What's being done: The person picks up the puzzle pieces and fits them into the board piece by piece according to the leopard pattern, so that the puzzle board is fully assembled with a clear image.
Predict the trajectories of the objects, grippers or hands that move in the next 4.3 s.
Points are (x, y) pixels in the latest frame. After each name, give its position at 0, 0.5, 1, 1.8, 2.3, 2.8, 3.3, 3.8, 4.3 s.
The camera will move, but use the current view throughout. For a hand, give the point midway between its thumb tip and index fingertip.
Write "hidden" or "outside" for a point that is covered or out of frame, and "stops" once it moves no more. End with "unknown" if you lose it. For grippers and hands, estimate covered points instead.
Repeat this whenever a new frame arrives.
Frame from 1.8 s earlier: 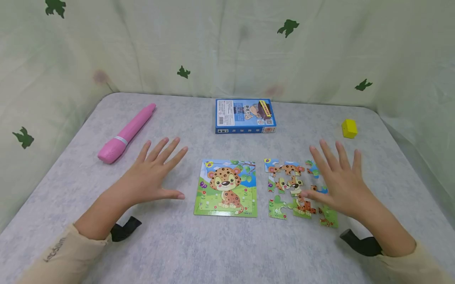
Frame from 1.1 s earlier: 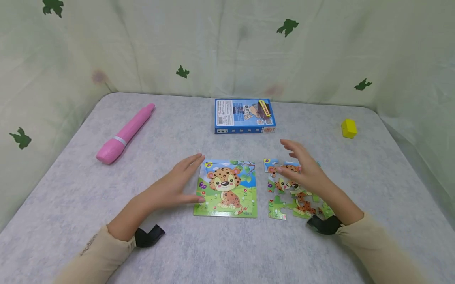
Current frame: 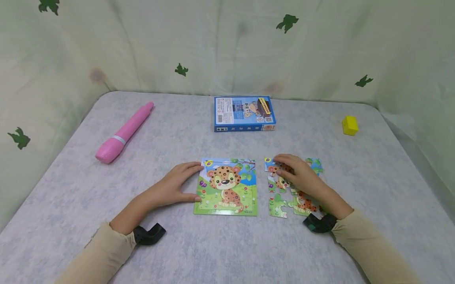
puzzle corner piece with yellow logo: (273, 164) (268, 160) (226, 170) (213, 168) stops
right hand: (268, 165) (263, 162) (223, 171) (209, 170) (207, 168) (227, 155) (283, 148) (290, 158) (289, 166)

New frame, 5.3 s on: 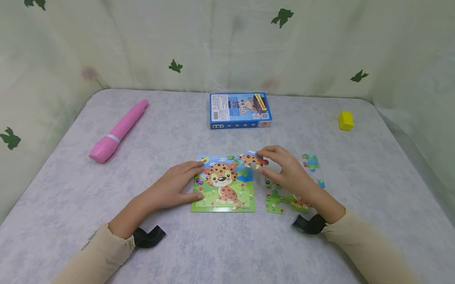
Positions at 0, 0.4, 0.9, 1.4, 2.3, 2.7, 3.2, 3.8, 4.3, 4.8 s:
puzzle piece with leopard forehead: (252, 159) (224, 166) stops
puzzle corner piece with sky and leaves: (311, 162) (311, 162) (311, 162) (311, 162) (311, 162) (311, 162) (311, 163) (304, 156) (260, 167) (242, 168)
left hand: (198, 181) (202, 179) (207, 179) stops
right hand: (251, 162) (224, 168) (220, 167) (220, 167) (303, 148) (302, 158) (300, 165) (294, 158) (249, 169) (231, 170)

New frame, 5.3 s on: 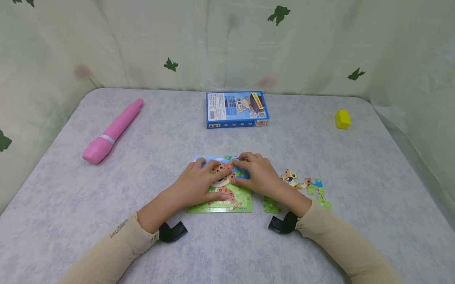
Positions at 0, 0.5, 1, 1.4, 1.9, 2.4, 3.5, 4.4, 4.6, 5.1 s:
puzzle piece with butterfly and cheek: (271, 180) (271, 180) (271, 180) (271, 180) (272, 179) (267, 176) (204, 183) stops
left hand: (223, 182) (221, 181) (192, 177) (189, 183) unknown
right hand: (225, 170) (231, 169) (260, 171) (265, 175) (265, 181) (261, 178) (200, 183) (202, 178) (217, 171) (278, 167)

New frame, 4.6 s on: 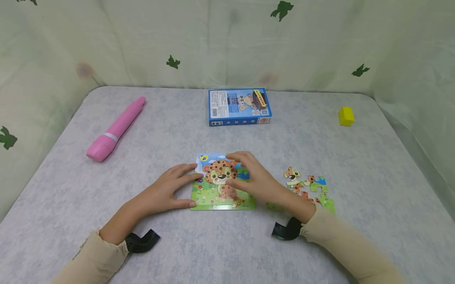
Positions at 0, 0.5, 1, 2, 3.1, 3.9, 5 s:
puzzle piece with leopard nose: (293, 176) (293, 176) (293, 176) (293, 176) (225, 181) stops
right hand: (220, 169) (282, 165) (289, 173) (286, 178) (221, 180) (215, 182) (305, 175)

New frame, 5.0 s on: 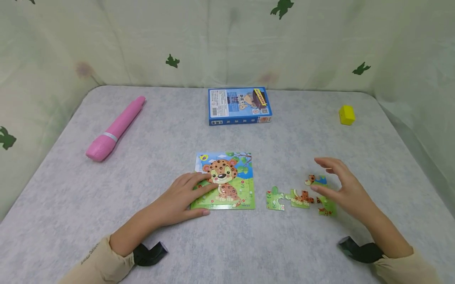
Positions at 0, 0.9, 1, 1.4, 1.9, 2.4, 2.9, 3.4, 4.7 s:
puzzle edge piece with blue and green: (316, 181) (317, 183) (317, 183) (315, 181) (278, 181) (241, 177) stops
right hand: (306, 175) (304, 183) (304, 183) (302, 180) (267, 182) (231, 180) (225, 179) (231, 180) (268, 197)

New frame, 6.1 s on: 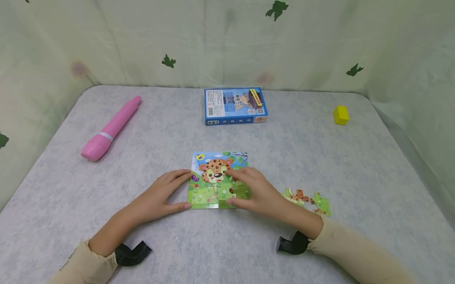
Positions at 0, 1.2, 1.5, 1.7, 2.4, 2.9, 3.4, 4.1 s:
puzzle corner piece with green grass: (226, 194) (204, 194) stops
left hand: (186, 188) (189, 201) stops
right hand: (220, 188) (200, 191) (227, 183) (256, 181) (288, 189) (290, 190) (287, 193) (286, 197)

